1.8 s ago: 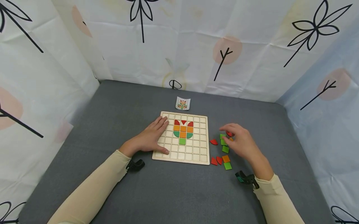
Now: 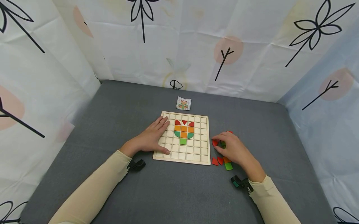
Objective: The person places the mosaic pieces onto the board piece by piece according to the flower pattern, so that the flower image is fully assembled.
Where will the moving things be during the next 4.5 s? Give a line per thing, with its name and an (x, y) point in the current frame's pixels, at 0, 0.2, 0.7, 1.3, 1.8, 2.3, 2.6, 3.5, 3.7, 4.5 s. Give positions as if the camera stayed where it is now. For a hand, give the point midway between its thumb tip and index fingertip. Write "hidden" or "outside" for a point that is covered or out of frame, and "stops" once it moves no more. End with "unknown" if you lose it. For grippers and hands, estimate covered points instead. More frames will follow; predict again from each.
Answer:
red quarter-circle tile: (215, 143) (214, 142) (213, 140) (211, 139) (206, 137) (200, 138) (196, 139) (191, 142) stops
right hand: (213, 144) (213, 144) (211, 142) (209, 140) (205, 139) (198, 141) (194, 141) (190, 144) stops

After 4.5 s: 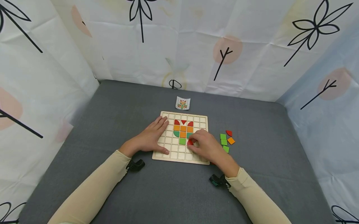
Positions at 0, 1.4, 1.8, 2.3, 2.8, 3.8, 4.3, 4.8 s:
right hand: (188, 145) (189, 144) (192, 143) (201, 138) (213, 133) (223, 136) (223, 138) (220, 137)

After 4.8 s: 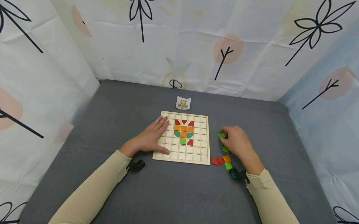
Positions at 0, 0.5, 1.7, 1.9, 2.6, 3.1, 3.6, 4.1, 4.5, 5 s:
green square tile: (221, 135) (220, 135) (206, 137) (204, 138) (199, 142) stops
right hand: (220, 137) (219, 137) (205, 139) (203, 140) (199, 144) (196, 145) (197, 144) (207, 136) (221, 128) (228, 131)

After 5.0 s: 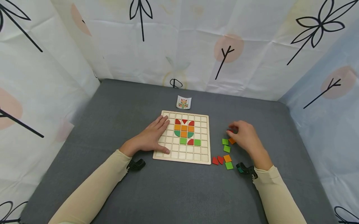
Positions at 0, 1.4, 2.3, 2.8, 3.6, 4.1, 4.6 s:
red quarter-circle tile: (231, 132) (236, 131) (226, 127) (220, 127) (209, 126) (202, 128) (195, 131)
right hand: (228, 131) (235, 133) (225, 129) (218, 129) (207, 129) (200, 130) (192, 134)

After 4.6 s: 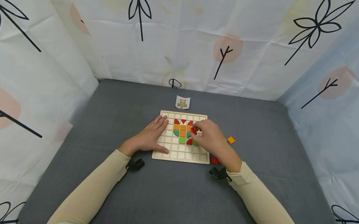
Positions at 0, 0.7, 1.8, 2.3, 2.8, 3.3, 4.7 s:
red quarter-circle tile: (194, 131) (183, 134) (176, 139) stops
right hand: (191, 134) (181, 137) (173, 141) (173, 141) (181, 138) (195, 134) (225, 136)

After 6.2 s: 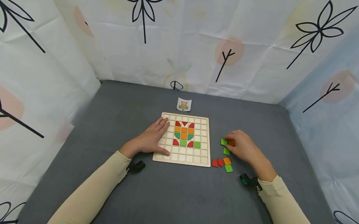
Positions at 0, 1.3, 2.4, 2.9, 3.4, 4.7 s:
green square tile: (224, 142) (192, 134) (173, 138) (170, 140) stops
right hand: (224, 144) (193, 138) (172, 142) (169, 142) (169, 142) (199, 137)

